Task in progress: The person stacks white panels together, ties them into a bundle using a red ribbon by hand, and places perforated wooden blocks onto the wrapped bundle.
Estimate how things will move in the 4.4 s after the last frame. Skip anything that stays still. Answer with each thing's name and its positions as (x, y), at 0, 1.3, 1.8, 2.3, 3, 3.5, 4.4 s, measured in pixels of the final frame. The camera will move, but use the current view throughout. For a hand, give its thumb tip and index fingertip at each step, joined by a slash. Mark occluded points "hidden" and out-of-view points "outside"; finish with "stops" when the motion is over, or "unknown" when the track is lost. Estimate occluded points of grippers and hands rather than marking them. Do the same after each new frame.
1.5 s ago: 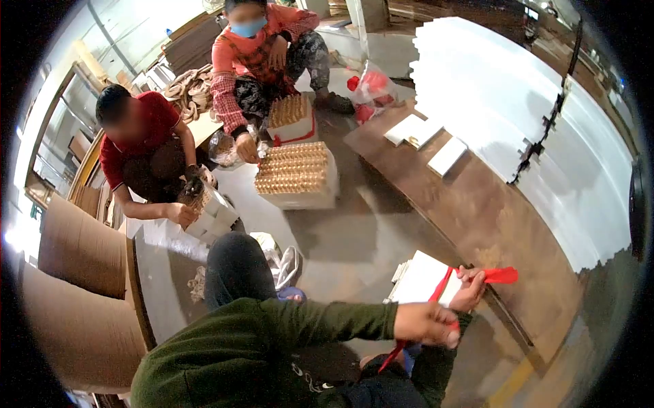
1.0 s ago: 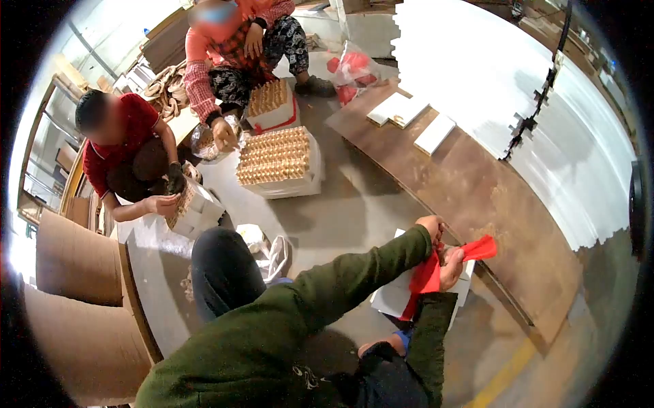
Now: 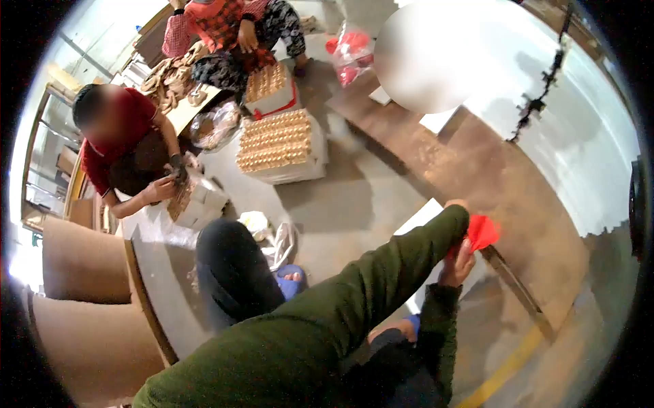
large stack of white panels with drilled edges: (424, 250) (432, 264) stops
red ribbon: (478, 235) (498, 244) (460, 246) (452, 251) (500, 237) (501, 233) (467, 244)
left hand: (467, 214)/(460, 216) (462, 265)/(455, 260) (460, 241)/(467, 236) (470, 232)/(466, 231) (512, 229)/(506, 235) (498, 228)/(495, 243) (480, 241)/(476, 254)
right hand: (469, 240)/(454, 233) (469, 253)/(467, 246) (480, 246)/(482, 241) (475, 252)/(470, 254) (501, 247)/(492, 243) (515, 236)/(510, 242) (489, 229)/(487, 229)

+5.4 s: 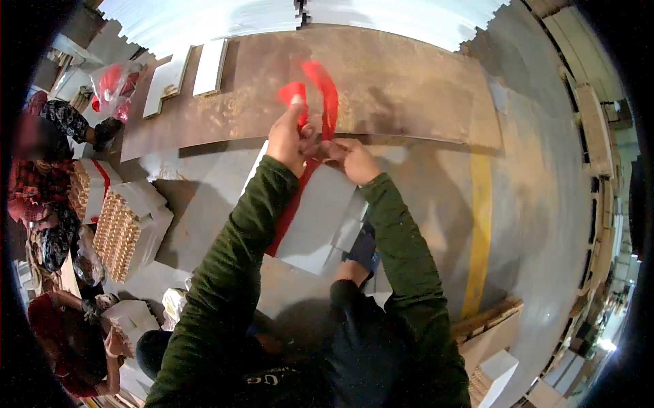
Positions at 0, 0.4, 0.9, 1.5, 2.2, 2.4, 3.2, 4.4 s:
red ribbon: (322, 133) (311, 144) (312, 166) (294, 160) (305, 149) (308, 166) (306, 177) (279, 191)
left hand: (299, 101)/(313, 110) (305, 143)/(307, 168) (335, 99)/(331, 110) (320, 157)/(307, 151) (318, 164)/(312, 156) (316, 147)/(312, 140) (307, 148)/(306, 142) (283, 229)/(284, 220)
right hand: (321, 148)/(317, 149) (322, 129)/(326, 142) (317, 155)/(308, 150) (322, 151)/(313, 150) (324, 163)/(325, 149) (326, 160)/(322, 151) (328, 173)/(330, 164) (363, 161)/(345, 168)

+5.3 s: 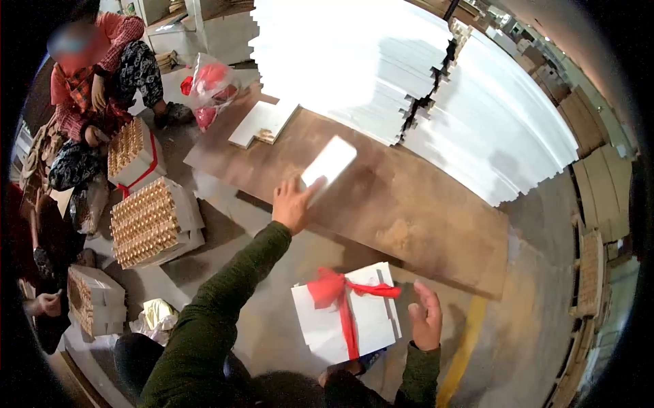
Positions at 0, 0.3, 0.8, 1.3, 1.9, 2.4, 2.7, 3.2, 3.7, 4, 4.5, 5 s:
thick stack of narrow white panels: (328, 166) (322, 183) stops
thin stack of narrow white panels: (251, 123) (255, 119) (258, 154) (294, 163) (244, 128) (253, 122) (256, 146) (296, 326) (299, 315) (298, 315) (307, 313) (320, 312)
thin stack of narrow white panels: (277, 120) (281, 116) (282, 169) (297, 174) (243, 139) (255, 151) (261, 158) (271, 169) stops
left hand: (314, 205)/(318, 176) (289, 134)/(267, 109) (253, 199)/(253, 164) (284, 187)/(282, 151) (272, 151)/(257, 133) (265, 127)/(267, 116) (262, 155)/(267, 131) (289, 340)/(315, 308) (297, 337)/(324, 319) (297, 336)/(322, 320) (308, 332)/(331, 318) (318, 332)/(338, 317)
right hand: (411, 306)/(417, 288) (420, 320)/(428, 301) (414, 315)/(422, 298) (427, 313)/(434, 298) (435, 316)/(442, 301) (434, 318)/(442, 303) (396, 322)/(399, 315) (354, 329)/(359, 324) (353, 330)/(354, 323) (350, 327)/(358, 327) (348, 328)/(359, 328) (350, 340)/(362, 341)

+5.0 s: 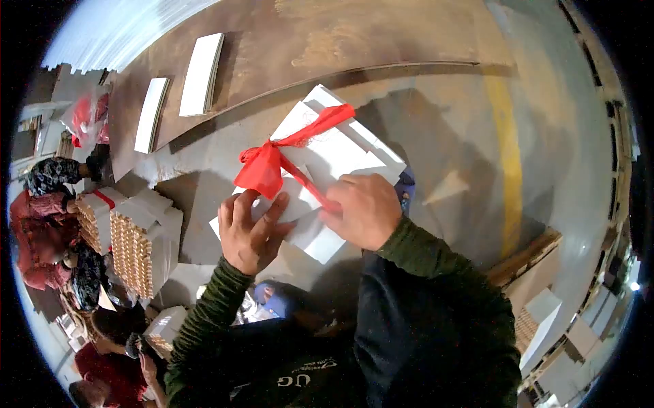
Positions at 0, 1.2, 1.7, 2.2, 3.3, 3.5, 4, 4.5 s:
thin stack of narrow white panels: (276, 199) (303, 161) stops
thin stack of narrow white panels: (151, 114) (151, 114) (110, 103) (130, 127) (293, 245) (297, 235) (298, 232) (303, 226)
left hand: (285, 226)/(284, 196) (191, 154)/(188, 143) (135, 114)/(127, 116) (151, 118)/(126, 120) (285, 285)/(277, 250) (290, 271)/(276, 237) (292, 273)/(282, 238) (295, 267)/(281, 234)
right hand: (325, 214)/(342, 206) (332, 211)/(343, 205) (333, 211)/(347, 206) (331, 210)/(347, 204) (346, 218)/(353, 211) (349, 222)/(360, 216) stops

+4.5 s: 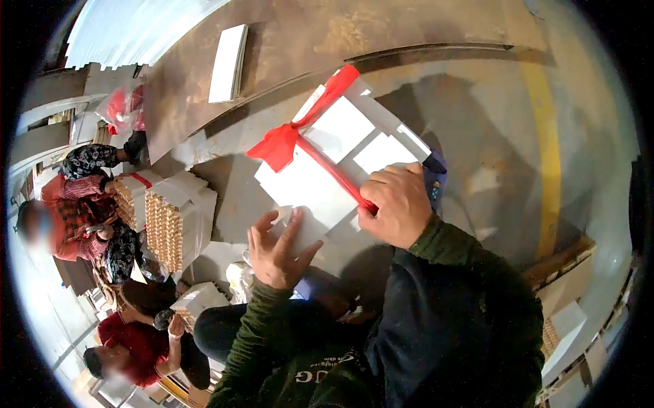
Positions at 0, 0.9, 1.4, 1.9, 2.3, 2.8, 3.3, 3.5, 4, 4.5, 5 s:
thin stack of narrow white panels: (322, 207) (351, 172) (352, 179) stops
left hand: (313, 247)/(298, 213) (356, 205)/(324, 161) (297, 173)/(290, 144) (293, 179)/(287, 163) (293, 156)/(284, 145) (280, 156)/(280, 148) (289, 156)/(281, 153) (280, 154)/(276, 150) (195, 156)/(210, 153) (193, 131)/(202, 112) (187, 126)/(197, 128)
right hand: (365, 203)/(378, 203) (378, 220)/(377, 205) (377, 214)/(380, 205) (378, 213)/(380, 205) (378, 213)/(381, 204) (378, 212)/(382, 204) (377, 210)/(382, 204) (378, 210)/(382, 202) (377, 211)/(379, 204) (376, 210)/(379, 204) (371, 207)/(376, 203)

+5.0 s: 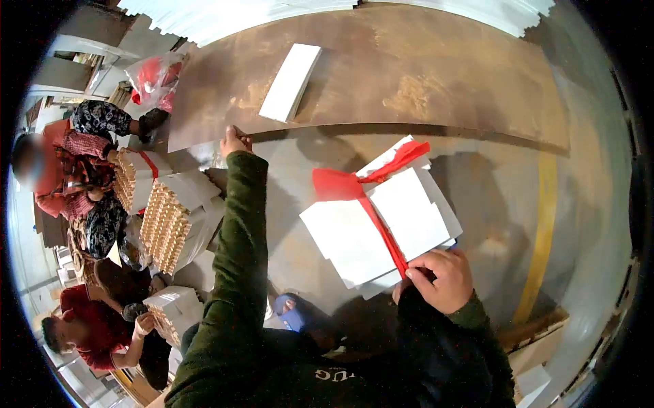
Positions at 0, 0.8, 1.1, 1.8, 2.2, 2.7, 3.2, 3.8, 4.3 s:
large stack of white panels with drilled edges: (381, 219) (411, 217) (413, 213) (313, 217) (319, 217) (322, 218) (328, 218) (325, 219) (313, 207)
red ribbon: (358, 186) (374, 210) (377, 207) (244, 184) (254, 242) (318, 217) (385, 192) (374, 184) (366, 182)
thin stack of narrow white panels: (366, 202) (394, 211) (393, 208) hidden hidden hidden hidden hidden hidden
thin stack of narrow white panels: (391, 245) (432, 234) (436, 229) hidden hidden hidden hidden hidden hidden
left hand: (223, 128)/(231, 133) (341, 178)/(341, 166) (374, 198)/(374, 186) (270, 243)/(297, 239) (311, 262)/(323, 257) (301, 179)/(254, 138) (309, 154)/(271, 114) (320, 121)/(274, 86) (397, 254)/(359, 201)
right hand: (410, 271)/(414, 269) (457, 248)/(466, 238) (458, 220)/(437, 216) (384, 230)/(369, 208) (377, 200)/(369, 185) (380, 202)/(376, 185) (379, 200)/(381, 183) (383, 200)/(381, 186) (404, 188)/(389, 183)

